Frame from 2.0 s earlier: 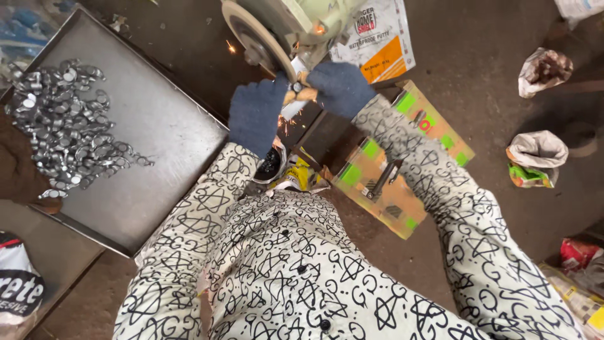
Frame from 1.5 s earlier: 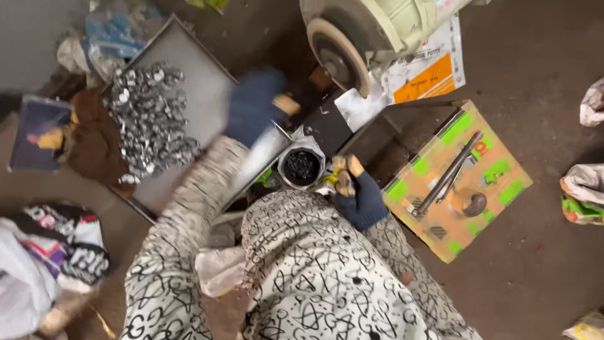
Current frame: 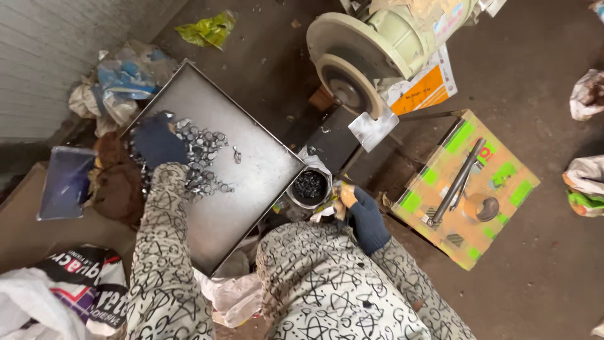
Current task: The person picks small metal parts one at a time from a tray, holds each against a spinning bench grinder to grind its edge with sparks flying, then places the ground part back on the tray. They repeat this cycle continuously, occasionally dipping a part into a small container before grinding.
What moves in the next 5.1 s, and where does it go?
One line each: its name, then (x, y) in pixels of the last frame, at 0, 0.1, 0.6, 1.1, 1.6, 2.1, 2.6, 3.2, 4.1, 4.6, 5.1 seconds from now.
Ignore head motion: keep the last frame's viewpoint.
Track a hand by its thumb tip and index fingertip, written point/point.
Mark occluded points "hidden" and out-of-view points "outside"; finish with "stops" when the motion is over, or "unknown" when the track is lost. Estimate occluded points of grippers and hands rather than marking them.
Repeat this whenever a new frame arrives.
small silver metal part: hidden hidden (353, 182) (370, 134) (373, 116) (368, 174) hidden hidden hidden hidden hidden
small silver metal part: hidden hidden hidden hidden hidden hidden (334, 167) (371, 120) hidden hidden hidden
small silver metal part: hidden hidden hidden hidden hidden hidden hidden hidden hidden (372, 136) (372, 119)
left hand: (171, 116)/(164, 104) (187, 142)/(179, 124) (343, 180)/(341, 168) (358, 139)/(351, 123) (355, 126)/(355, 112) (351, 148)/(332, 134) (334, 158)/(325, 141) (352, 123)/(351, 114) (234, 138)/(231, 125) (358, 137)/(353, 125) (363, 129)/(358, 121)
right hand: (347, 194)/(337, 196) (339, 187)/(328, 187) (352, 197)/(353, 181) (373, 147)/(379, 132) (377, 129)/(379, 112) (376, 157)/(361, 165) (341, 183)/(347, 163) (371, 131)/(379, 119) (354, 188)/(343, 186) (372, 146)/(381, 136) (379, 128)/(383, 114)

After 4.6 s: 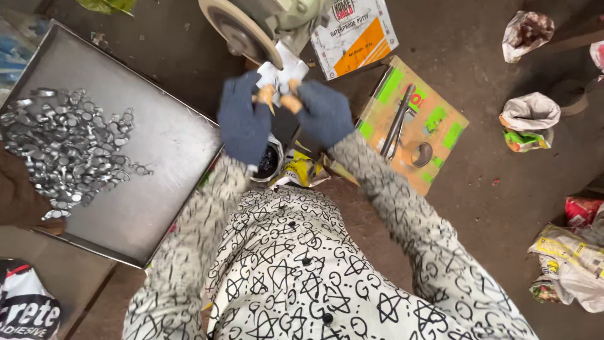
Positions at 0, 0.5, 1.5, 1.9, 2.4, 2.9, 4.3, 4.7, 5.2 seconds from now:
small silver metal part: (281, 91) (284, 73) hidden hidden hidden hidden hidden hidden hidden
small silver metal part: hidden hidden (251, 146) (284, 74) (284, 70) hidden hidden hidden hidden
left hand: (267, 94)/(259, 80) (279, 86)/(270, 77) (248, 138)/(252, 132) (276, 80)/(261, 71) (276, 85)/(276, 72) (152, 120)/(127, 110) (290, 120)/(280, 110) (140, 120)/(125, 116) (255, 118)/(255, 111)
right hand: (280, 102)/(290, 89) (292, 81)/(294, 65) (259, 159)/(251, 135) (284, 85)/(294, 70) (297, 72)/(289, 61) (280, 142)/(270, 146) (315, 94)/(303, 93) (273, 145)/(263, 148) (266, 146)/(266, 123)

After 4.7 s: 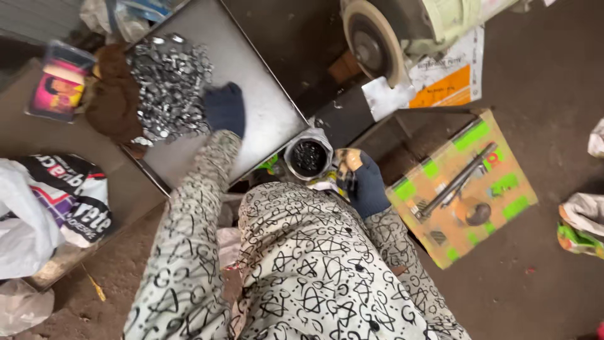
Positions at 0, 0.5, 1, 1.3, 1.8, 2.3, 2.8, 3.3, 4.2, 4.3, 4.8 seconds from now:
small silver metal part: hidden (348, 138) (386, 93) (385, 92) (356, 156) hidden hidden hidden hidden hidden hidden
small silver metal part: hidden hidden hidden hidden hidden hidden (368, 130) (386, 92) hidden hidden hidden
left hand: (241, 89)/(230, 81) (346, 124)/(347, 117) (373, 96)/(365, 86) (366, 96)/(365, 89) (298, 75)/(272, 48) (256, 85)/(240, 71) (360, 125)/(361, 119) (368, 93)/(361, 83) (234, 65)/(236, 47) (283, 97)/(292, 76) (372, 93)/(363, 82)
right hand: (350, 153)/(337, 152) (348, 152)/(357, 132) (382, 105)/(394, 96) (394, 98)/(397, 86) (368, 150)/(354, 150) (326, 163)/(337, 148) (364, 143)/(374, 129) (383, 104)/(396, 95) (349, 152)/(342, 154) (340, 145)/(340, 137) (384, 102)/(397, 92)

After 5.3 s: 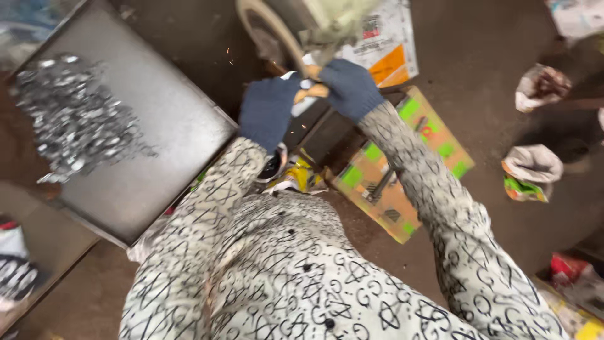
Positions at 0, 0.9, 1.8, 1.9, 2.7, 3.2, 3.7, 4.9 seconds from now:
small silver metal part: hidden (249, 149) (309, 87) (308, 86) (298, 154) hidden hidden hidden
left hand: (300, 98)/(298, 93) (243, 156)/(244, 131) (297, 91)/(288, 78) (296, 90)/(287, 80) (205, 66)/(205, 54) (152, 79)/(147, 64) (293, 108)/(288, 87) (138, 84)/(128, 57)
right hand: (319, 90)/(318, 78) (268, 169)/(265, 145) (306, 100)/(317, 85) (305, 98)/(317, 85) (313, 148)/(304, 149) (287, 172)/(280, 167) (302, 113)/(309, 99) (288, 154)/(294, 153)

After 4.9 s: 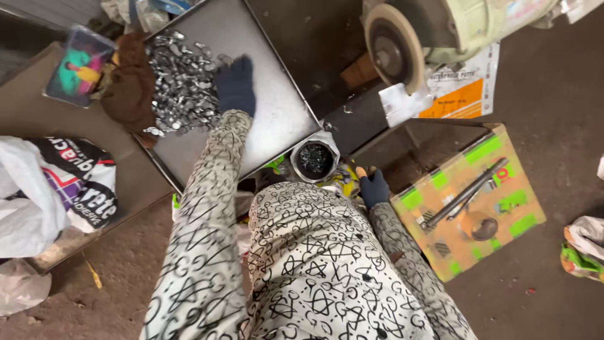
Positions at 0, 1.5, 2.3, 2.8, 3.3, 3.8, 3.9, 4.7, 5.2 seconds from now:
small silver metal part: hidden hidden (332, 146) (401, 108) (407, 101) (435, 102) (400, 143) hidden hidden
small silver metal part: hidden hidden hidden hidden hidden hidden hidden (366, 154) (402, 101)
left hand: (252, 67)/(252, 41) (390, 138)/(385, 120) (329, 128)/(323, 109) (382, 113)/(389, 94) (391, 101)/(387, 90) (395, 117)/(395, 103) (374, 128)/(379, 99) (360, 157)/(367, 133) (390, 106)/(383, 94)
right hand: (358, 161)/(361, 162) (418, 129)/(411, 125) (349, 160)/(357, 143) (399, 125)/(411, 113) (403, 113)/(417, 102) (427, 116)/(424, 109) (413, 135)/(400, 137) (367, 164)/(375, 141) (400, 112)/(413, 105)

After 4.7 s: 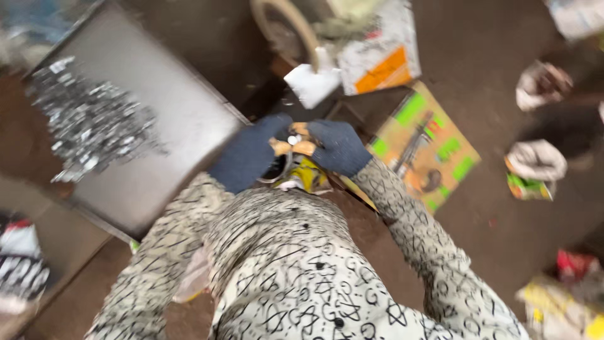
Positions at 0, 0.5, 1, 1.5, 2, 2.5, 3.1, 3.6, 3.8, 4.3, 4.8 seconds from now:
small silver metal part: (293, 140) (315, 79) (316, 78) hidden hidden hidden hidden hidden hidden hidden hidden
small silver metal part: hidden hidden hidden hidden hidden (314, 94) (314, 79) (335, 103) (302, 146) hidden hidden
left hand: (288, 144)/(289, 119) (305, 87)/(296, 77) (313, 92)/(309, 77) (169, 117)/(156, 99) (203, 136)/(201, 118) (311, 106)/(309, 83) (304, 85)/(289, 73) (324, 120)/(313, 100) (237, 135)/(212, 112) (85, 138)/(41, 154) (38, 122)/outside
right hand: (296, 149)/(298, 125) (314, 91)/(325, 80) (323, 86)/(324, 71) (295, 152)/(285, 153) (291, 146)/(288, 144) (326, 100)/(332, 86) (312, 91)/(321, 78) (346, 87)/(336, 92) (303, 130)/(291, 139) (194, 146)/(193, 126) outside

